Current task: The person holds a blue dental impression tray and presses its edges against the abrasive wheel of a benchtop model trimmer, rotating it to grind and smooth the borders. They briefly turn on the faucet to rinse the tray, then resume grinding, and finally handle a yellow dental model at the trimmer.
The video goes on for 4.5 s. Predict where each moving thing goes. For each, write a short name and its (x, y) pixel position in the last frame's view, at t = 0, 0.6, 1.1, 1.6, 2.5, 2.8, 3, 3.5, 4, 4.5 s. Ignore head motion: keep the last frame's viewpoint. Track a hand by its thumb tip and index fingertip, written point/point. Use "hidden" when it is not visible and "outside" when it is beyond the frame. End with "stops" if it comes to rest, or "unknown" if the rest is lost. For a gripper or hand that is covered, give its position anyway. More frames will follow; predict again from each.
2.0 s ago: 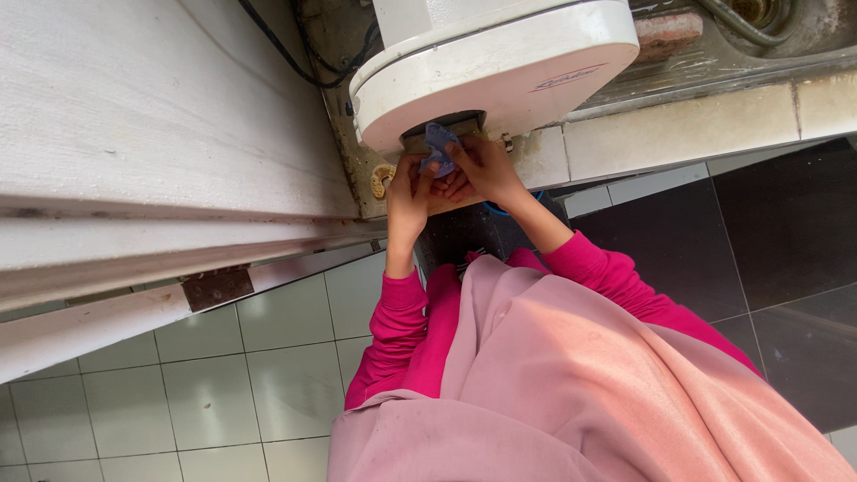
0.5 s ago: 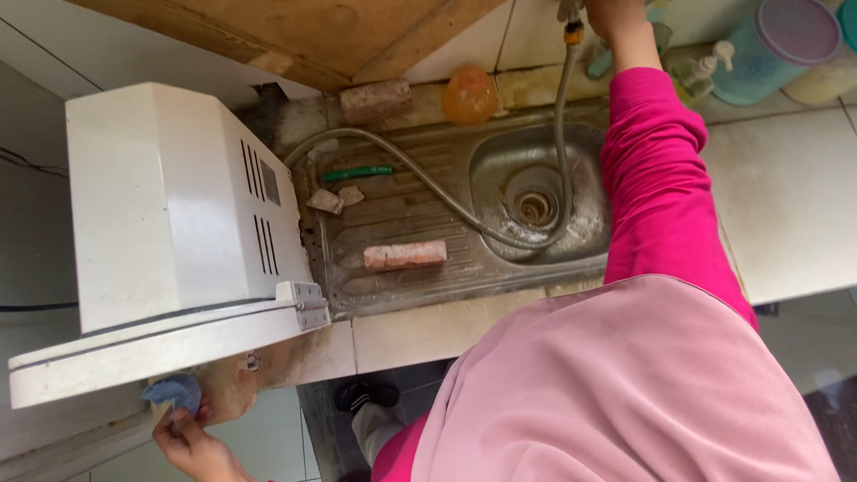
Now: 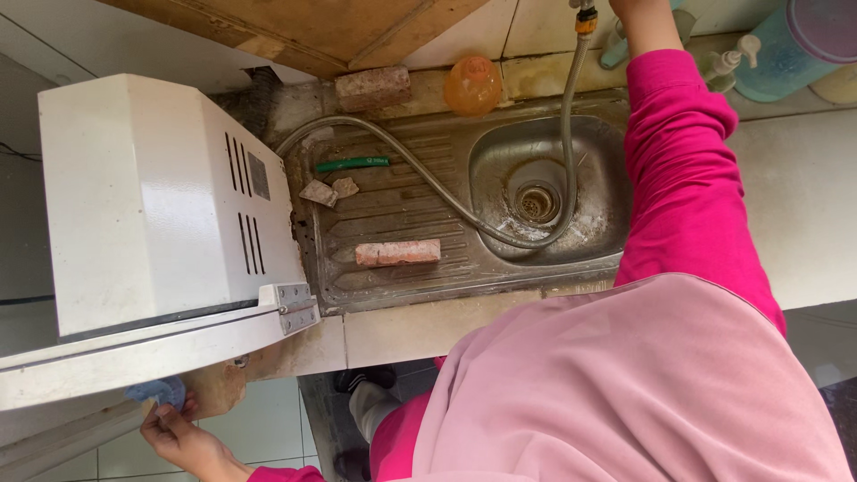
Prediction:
blue dental impression model: (159, 392) (177, 371) (233, 333) (234, 328) (238, 321) (239, 320) (240, 320) (244, 321) (226, 342) (409, 319)
left hand: (160, 405)/(163, 403) (182, 387)/(177, 381) (228, 356)/(226, 345) (229, 347)/(226, 337) (236, 337)/(242, 330) (235, 337)/(239, 331) (235, 336)/(240, 329) (236, 337)/(241, 326) (224, 350)/(219, 336) (396, 319)/(403, 316)

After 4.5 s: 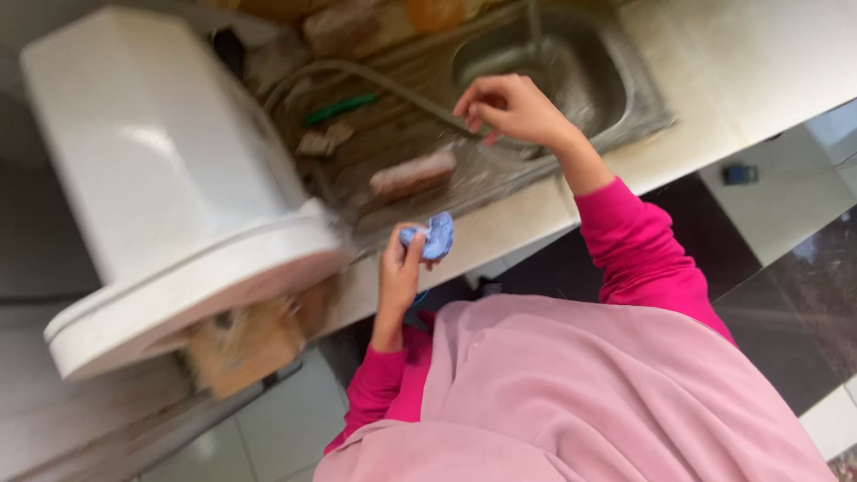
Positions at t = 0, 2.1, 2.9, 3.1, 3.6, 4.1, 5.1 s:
blue dental impression model: (431, 237) (444, 168) (306, 303) (274, 314) (271, 295) (271, 286) (272, 283)
left hand: (418, 239)/(424, 237) (440, 173)/(439, 171) (289, 316)/(297, 302) (264, 322)/(264, 307) (266, 309)/(253, 292) (260, 296)/(258, 286) (251, 293)/(253, 283)
right hand: (471, 108)/(460, 112) outside (321, 298)/(319, 290) (284, 313)/(290, 304) (277, 293)/(281, 289) (269, 291)/(274, 288) (270, 284)/(285, 281)

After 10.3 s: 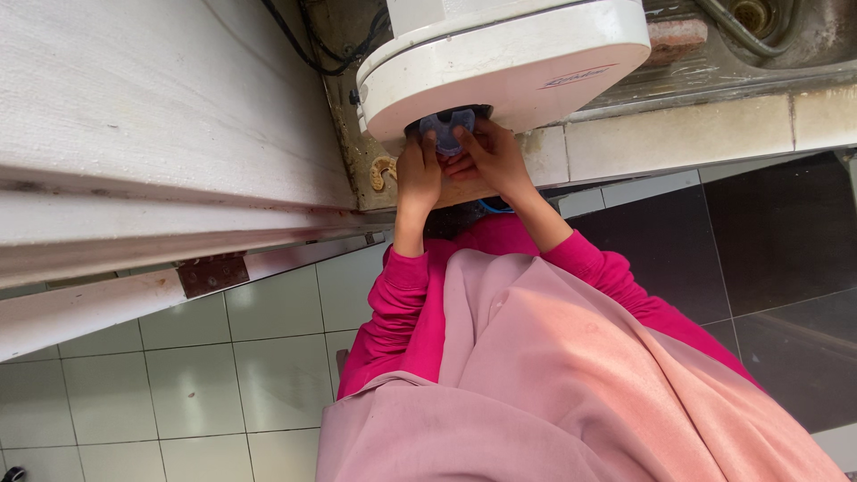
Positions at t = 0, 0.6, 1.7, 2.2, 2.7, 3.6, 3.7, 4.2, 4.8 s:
left hand: (430, 132)/(430, 139) (429, 133)/(432, 138) (427, 133)/(428, 128) (430, 129)/(429, 127) (430, 139)/(437, 138) (422, 144)/(426, 134) (420, 147)/(427, 133) (424, 147)/(430, 136) (440, 178)/(435, 157)
right hand: (459, 130)/(452, 132) (459, 130)/(453, 135) (459, 130)/(453, 135) (458, 134)/(452, 134) (466, 143)/(462, 140) (467, 146)/(469, 142) (472, 142)/(469, 140) (483, 133)/(470, 149) (471, 168)/(462, 141)

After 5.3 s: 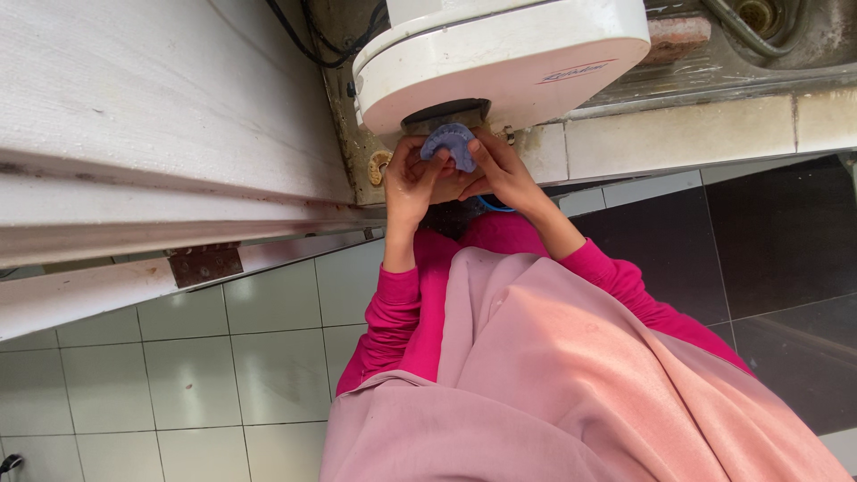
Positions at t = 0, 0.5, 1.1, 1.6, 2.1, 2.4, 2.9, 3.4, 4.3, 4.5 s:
right hand: (475, 142)/(457, 142) (455, 138)/(453, 143) (455, 136)/(454, 148) (457, 139)/(457, 143) (457, 136)/(455, 143) (454, 137)/(452, 142) stops

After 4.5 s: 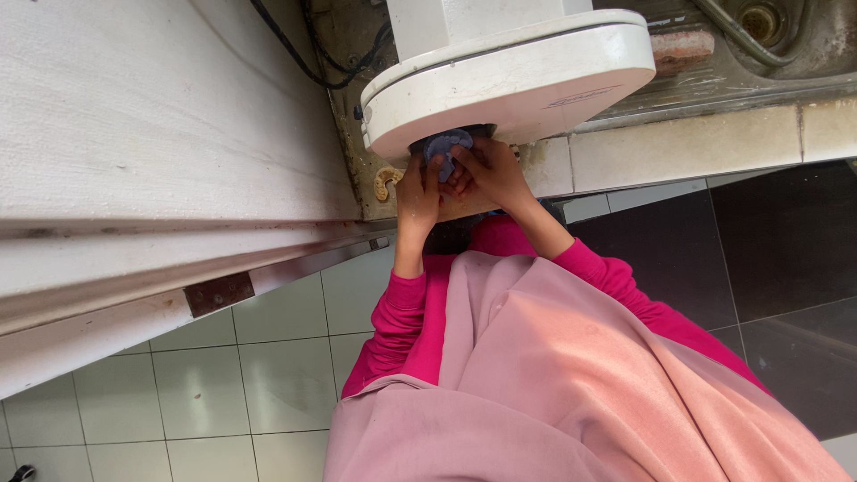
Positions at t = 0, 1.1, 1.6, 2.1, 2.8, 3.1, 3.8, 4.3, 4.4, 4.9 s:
left hand: (439, 157)/(437, 160) (434, 155)/(442, 160) (432, 155)/(441, 165) (430, 158)/(440, 159) (434, 167)/(442, 168) (436, 168)/(441, 165) (436, 154)/(435, 156) (435, 155)/(434, 154) (434, 157)/(434, 154) (442, 164)/(433, 143)
right hand: (456, 149)/(453, 162) (453, 145)/(458, 162) (453, 144)/(460, 165) (449, 145)/(456, 160) (442, 145)/(454, 154) (441, 147)/(452, 154) (457, 146)/(458, 160) (456, 146)/(458, 161) (456, 146)/(457, 160) (462, 161)/(458, 139)

